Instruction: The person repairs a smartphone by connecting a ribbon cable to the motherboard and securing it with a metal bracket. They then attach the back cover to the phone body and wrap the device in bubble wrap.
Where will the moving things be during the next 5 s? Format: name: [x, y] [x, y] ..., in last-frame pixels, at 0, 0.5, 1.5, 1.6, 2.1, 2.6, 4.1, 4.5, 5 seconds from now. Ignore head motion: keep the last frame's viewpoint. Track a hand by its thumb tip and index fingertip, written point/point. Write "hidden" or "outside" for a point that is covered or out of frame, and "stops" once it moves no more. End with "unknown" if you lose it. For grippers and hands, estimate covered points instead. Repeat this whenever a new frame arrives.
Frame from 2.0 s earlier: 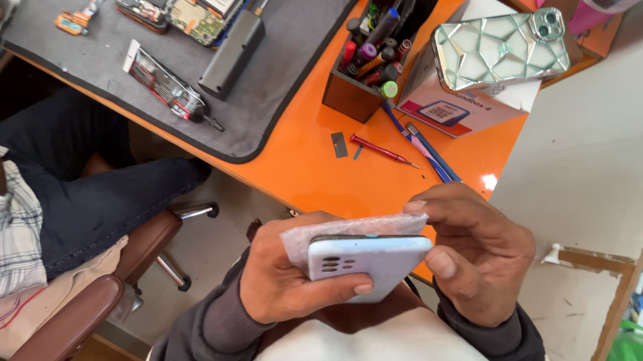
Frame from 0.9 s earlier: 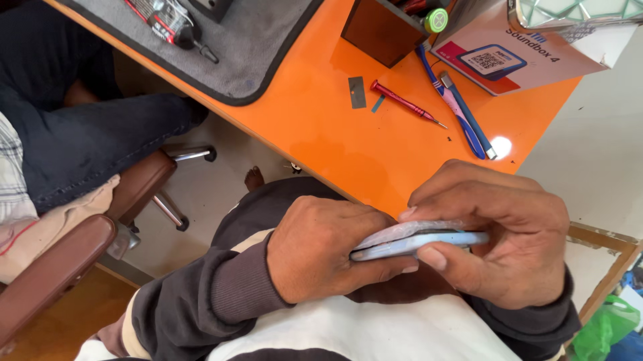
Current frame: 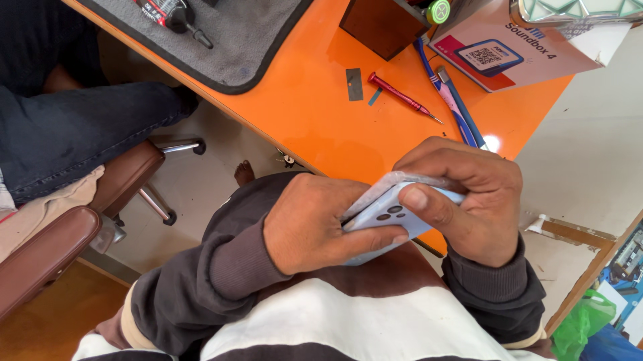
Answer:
light blue smartphone: [390, 223] [374, 220] [355, 93] [349, 83] [350, 82] [338, 93] [325, 136] [336, 97] [436, 156]
bubble wrap sheet: [392, 183] [376, 171] [403, 52] [401, 43] [390, 68] [361, 63] [354, 116] [355, 53] [449, 103]
left hand: [398, 244]/[383, 218] [391, 235]/[381, 206] [344, 61]/[350, 51] [329, 53]/[339, 40] [300, 52]/[336, 23] [249, 70]/[315, 47] [368, 204]/[379, 159] [359, 133]/[363, 81] [400, 348]/[411, 286]
right hand: [407, 196]/[404, 188] [419, 174]/[401, 172] [432, 201]/[394, 179] [430, 204]/[396, 173] [411, 222]/[425, 174] [433, 192]/[447, 168] [439, 210]/[455, 193] [430, 178]/[445, 136] [493, 167]/[495, 142]

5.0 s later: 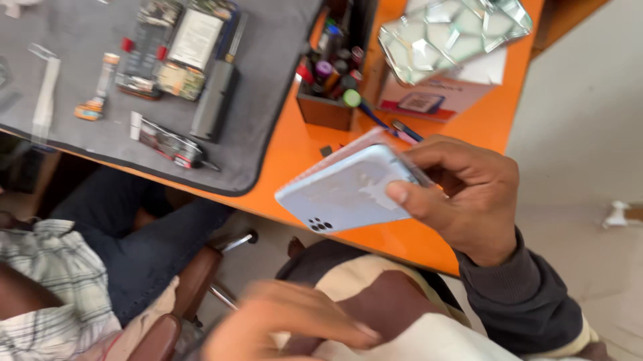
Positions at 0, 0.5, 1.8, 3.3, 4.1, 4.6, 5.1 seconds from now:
light blue smartphone: [352, 191] [330, 236] [317, 226] [298, 214] [309, 226] [313, 229] [305, 228]
bubble wrap sheet: [347, 150] [332, 203] [321, 197] [307, 182] [320, 203] [325, 203] [319, 199]
left hand: [343, 352]/[359, 300] [340, 246]/[322, 213] [315, 240]/[308, 201] [271, 218]/[288, 178] [290, 238]/[304, 195] [295, 236]/[313, 195] [282, 228]/[299, 182]
right hand: [395, 187]/[397, 166] [373, 250]/[371, 197] [344, 256]/[354, 198] [316, 233]/[332, 220] [306, 241]/[335, 215] [314, 242]/[343, 220] [313, 246]/[327, 211]

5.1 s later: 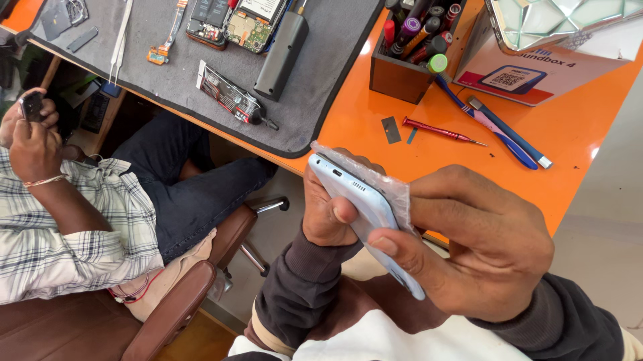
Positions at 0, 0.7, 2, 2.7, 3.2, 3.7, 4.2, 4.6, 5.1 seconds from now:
light blue smartphone: [365, 214] [339, 173] [325, 174] [320, 172] [319, 170] [336, 195] [337, 173] [329, 169] [321, 182]
bubble wrap sheet: [382, 186] [362, 160] [344, 160] [340, 165] [336, 163] [351, 188] [354, 166] [344, 164] [336, 177]
left hand: [339, 212]/[356, 167] [301, 151]/[338, 122] [281, 156]/[320, 129] [269, 152]/[318, 137] [265, 148]/[308, 136] [287, 167]/[327, 151] [280, 140]/[328, 137] [266, 136]/[312, 122] [257, 152]/[301, 131]
right hand: [376, 233]/[395, 198] [379, 224]/[391, 209] [371, 246]/[376, 206] [370, 242]/[376, 212] [374, 242]/[379, 220] [360, 237]/[378, 211] [382, 249]/[385, 199] [380, 240]/[389, 217] [373, 241]/[388, 224]

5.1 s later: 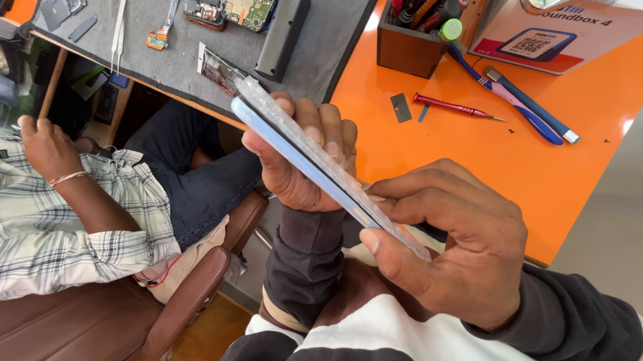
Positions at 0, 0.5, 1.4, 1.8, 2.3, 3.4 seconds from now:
light blue smartphone: [313, 172] [324, 175] [344, 157] [388, 133] [334, 164] [293, 176]
bubble wrap sheet: [330, 166] [337, 166] [364, 145] [388, 116] [404, 69] hidden
left hand: [245, 144]/[290, 118] [249, 148]/[296, 121] [272, 133]/[313, 99] [363, 147]/[363, 94] [320, 228]/[355, 93] [307, 276]/[298, 100]
right hand: [372, 234]/[388, 215] [377, 228]/[392, 204] [391, 215]/[409, 174] [443, 167]/[448, 126] [488, 123]/[493, 95] [465, 212]/[494, 134]

